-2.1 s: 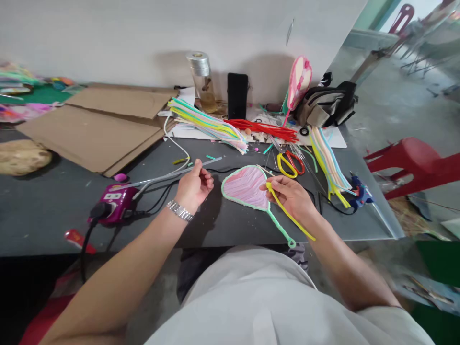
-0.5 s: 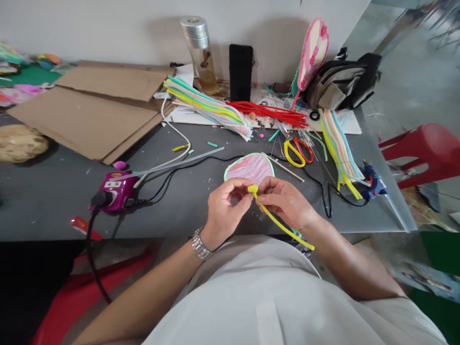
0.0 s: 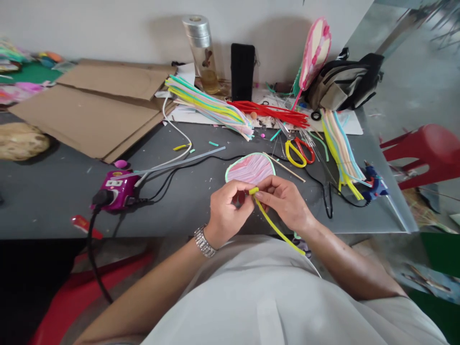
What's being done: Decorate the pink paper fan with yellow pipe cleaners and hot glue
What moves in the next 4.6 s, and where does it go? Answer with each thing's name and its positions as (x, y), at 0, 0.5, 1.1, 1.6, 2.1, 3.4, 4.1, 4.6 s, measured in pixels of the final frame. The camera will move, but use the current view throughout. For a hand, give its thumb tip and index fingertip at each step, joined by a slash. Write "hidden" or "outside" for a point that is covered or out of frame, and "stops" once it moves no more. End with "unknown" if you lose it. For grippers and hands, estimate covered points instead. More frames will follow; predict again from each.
yellow pipe cleaner with looped end: (270, 221) (270, 219) (271, 220) (269, 220) (258, 215) (258, 212) (259, 197) (254, 205)
left hand: (250, 194)/(255, 192) (258, 196)/(251, 191) (260, 196)/(256, 200) (257, 195)/(255, 203) (256, 204)/(252, 212) (260, 199)/(254, 199) (257, 205)/(255, 198) (261, 210)/(255, 206)
right hand: (251, 196)/(256, 193) (259, 188)/(262, 195) (263, 195)/(263, 199) (259, 196)/(261, 199) (258, 210)/(261, 214) (258, 194)/(265, 201) (268, 205)/(264, 210) (263, 210)/(261, 218)

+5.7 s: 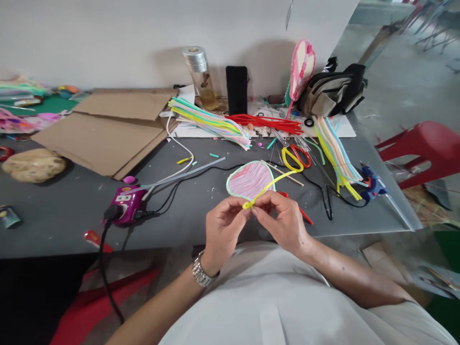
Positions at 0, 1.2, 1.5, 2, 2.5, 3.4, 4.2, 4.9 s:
yellow pipe cleaner with looped end: (266, 188) (256, 181) (250, 195) (256, 191) (257, 192) (254, 189) stops
left hand: (255, 208)/(250, 207) (250, 201)/(248, 206) (251, 206)/(247, 202) (249, 206)/(254, 203) (256, 202)/(257, 200) (260, 195)/(258, 197) (263, 197)/(253, 207) (251, 196)/(254, 198)
right hand: (253, 208)/(254, 211) (257, 204)/(255, 211) (256, 203)/(254, 211) (257, 205)/(257, 208) (259, 200)/(261, 204) (262, 196)/(262, 200) (260, 201)/(263, 208) (257, 198)/(259, 201)

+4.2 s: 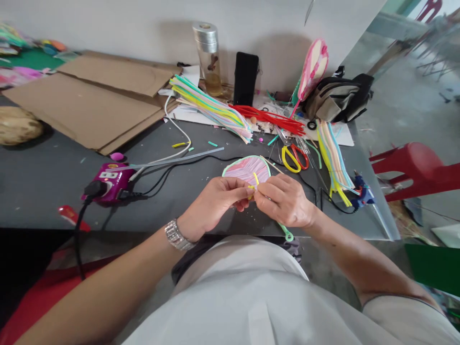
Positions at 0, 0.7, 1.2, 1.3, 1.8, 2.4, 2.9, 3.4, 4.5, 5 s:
left hand: (262, 192)/(249, 201) (248, 190)/(251, 192) (256, 191)/(254, 192) (253, 194)/(253, 190) (242, 194)/(252, 195) (247, 192)/(254, 190) (255, 192)/(254, 194) (255, 193)/(253, 186) (253, 195)/(252, 192) (254, 196)/(250, 199)
right hand: (257, 196)/(258, 203) (254, 192)/(256, 195) (259, 193)/(255, 195) (258, 191)/(259, 194) (248, 197)/(255, 198) (252, 191)/(258, 195) (254, 193)/(256, 197) (253, 191)/(255, 194) (253, 193)/(257, 195) (256, 195)/(259, 197)

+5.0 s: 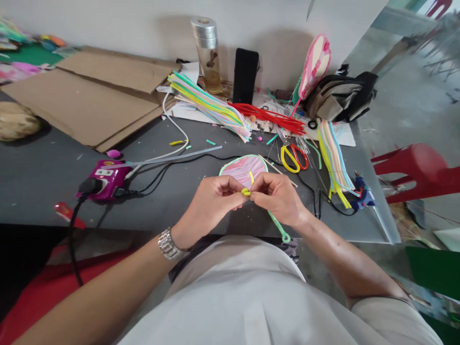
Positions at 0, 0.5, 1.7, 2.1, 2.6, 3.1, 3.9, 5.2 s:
yellow pipe cleaner with looped end: (247, 190) (247, 189) (239, 174) (244, 172) (245, 173) (247, 181) (245, 178) (250, 185)

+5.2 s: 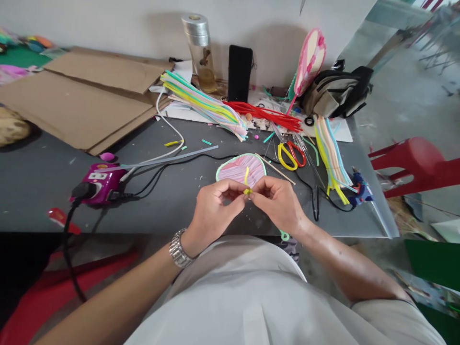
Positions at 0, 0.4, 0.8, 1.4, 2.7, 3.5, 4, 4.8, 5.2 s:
yellow pipe cleaner with looped end: (247, 184) (251, 184) (250, 184) (249, 185) (241, 202) (243, 194) (241, 194) (238, 197) (242, 201)
left hand: (248, 196)/(249, 194) (247, 194)/(249, 194) (245, 194)/(247, 193) (243, 199)/(247, 199) (238, 208)/(238, 211) (244, 195)/(241, 186) (246, 197)/(243, 201) (243, 201)/(238, 206) (241, 203)/(244, 207)
right hand: (250, 196)/(256, 201) (254, 196)/(252, 202) (252, 195)/(250, 198) (248, 199)/(252, 204) (249, 207)/(252, 215) (248, 194)/(251, 202) (245, 197)/(247, 202) (245, 196)/(247, 201) (244, 205)/(250, 210)

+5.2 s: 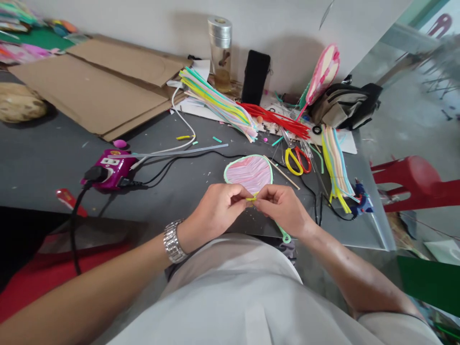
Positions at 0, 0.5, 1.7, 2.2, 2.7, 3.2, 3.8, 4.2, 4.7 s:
yellow pipe cleaner with looped end: (252, 199) (248, 205) (252, 197) (260, 212) (258, 212) (250, 198) (270, 234) (264, 222) (269, 222)
left hand: (250, 201)/(253, 205) (255, 211)/(246, 213) (254, 194)/(251, 204) (254, 205)/(248, 208) (253, 204)/(249, 205) (255, 197)/(247, 200) (258, 202)/(249, 205) (251, 204)/(247, 207) (251, 211)/(245, 211)
right hand: (253, 203)/(258, 209) (254, 208)/(257, 220) (252, 199)/(256, 202) (251, 200)/(255, 201) (251, 200)/(256, 206) (257, 201)/(255, 207) (253, 206)/(257, 211) (253, 209)/(251, 215) (258, 217)/(257, 218)

